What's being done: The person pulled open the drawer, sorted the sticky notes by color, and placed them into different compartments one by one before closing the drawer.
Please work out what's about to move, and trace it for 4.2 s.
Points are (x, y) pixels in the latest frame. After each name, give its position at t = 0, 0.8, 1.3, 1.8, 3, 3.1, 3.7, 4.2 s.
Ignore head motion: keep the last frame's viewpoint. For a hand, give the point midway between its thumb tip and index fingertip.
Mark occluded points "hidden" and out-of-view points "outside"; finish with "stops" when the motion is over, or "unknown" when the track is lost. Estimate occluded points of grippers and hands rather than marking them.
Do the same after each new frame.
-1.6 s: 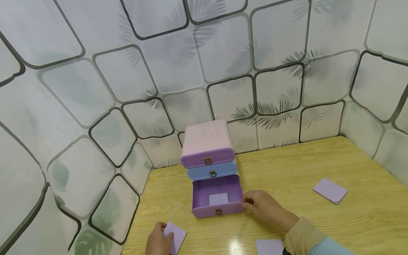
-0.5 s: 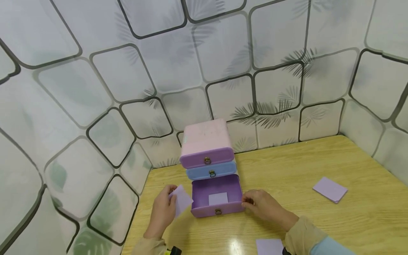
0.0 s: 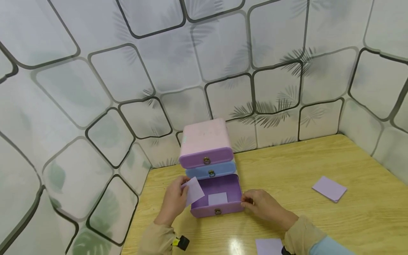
purple sticky note pad: (193, 191) (207, 190) (214, 193) (218, 196) stops
left hand: (189, 182) (205, 180) (214, 184) (217, 188) (217, 193) stops

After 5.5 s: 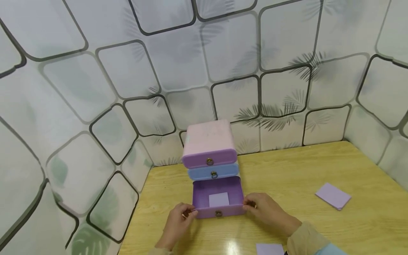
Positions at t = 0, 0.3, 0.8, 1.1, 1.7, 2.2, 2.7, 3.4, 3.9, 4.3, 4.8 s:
purple sticky note pad: (333, 196) (333, 196) (333, 196) (333, 196) (333, 196) (333, 196) (333, 196) (332, 196) (332, 197) (330, 197) (321, 193)
right hand: (243, 207) (243, 207) (243, 208) (243, 207) (253, 200) (292, 187) (326, 184) (332, 192) (332, 194) (332, 191) (324, 182)

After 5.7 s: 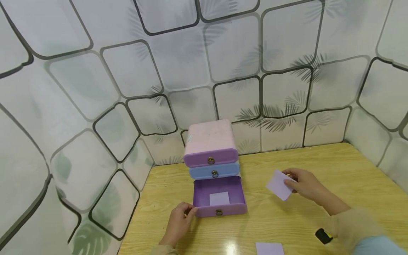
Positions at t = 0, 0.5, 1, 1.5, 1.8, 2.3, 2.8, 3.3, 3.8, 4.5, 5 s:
purple sticky note pad: (281, 185) (255, 183) (233, 184) (221, 189) (218, 193) (218, 196) stops
right hand: (282, 177) (257, 173) (234, 176) (221, 180) (218, 184) (218, 188) (219, 189) (220, 190) (220, 191) (220, 193) (222, 186)

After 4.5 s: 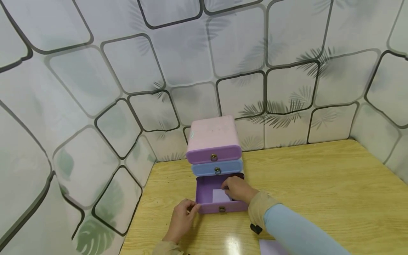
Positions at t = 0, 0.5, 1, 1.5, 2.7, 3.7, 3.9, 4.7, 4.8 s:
right hand: (223, 190) (225, 184) (247, 189) (262, 214) (264, 251) (262, 251) (265, 252) (262, 234) (261, 230)

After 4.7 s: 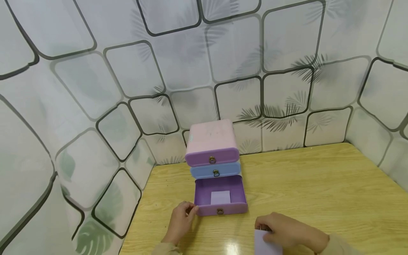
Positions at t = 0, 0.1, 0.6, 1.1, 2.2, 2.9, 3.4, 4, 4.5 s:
purple sticky note pad: (268, 244) (267, 241) (262, 223) (248, 202) (221, 185) (218, 189) (219, 193) stops
right hand: (260, 235) (258, 231) (252, 210) (246, 190) (219, 176) (217, 182) (218, 189) (220, 191) (228, 186)

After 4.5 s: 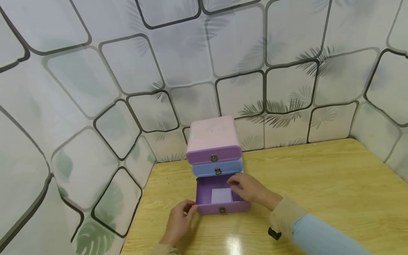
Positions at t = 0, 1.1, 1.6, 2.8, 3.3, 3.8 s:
purple plastic drawer: (222, 197) (222, 197) (222, 197) (222, 192) (221, 189) (220, 185)
left hand: (197, 205) (198, 209) (199, 211) (198, 204) (198, 196) (199, 190)
right hand: (229, 185) (251, 209) (249, 209) (248, 200) (247, 194) (245, 187)

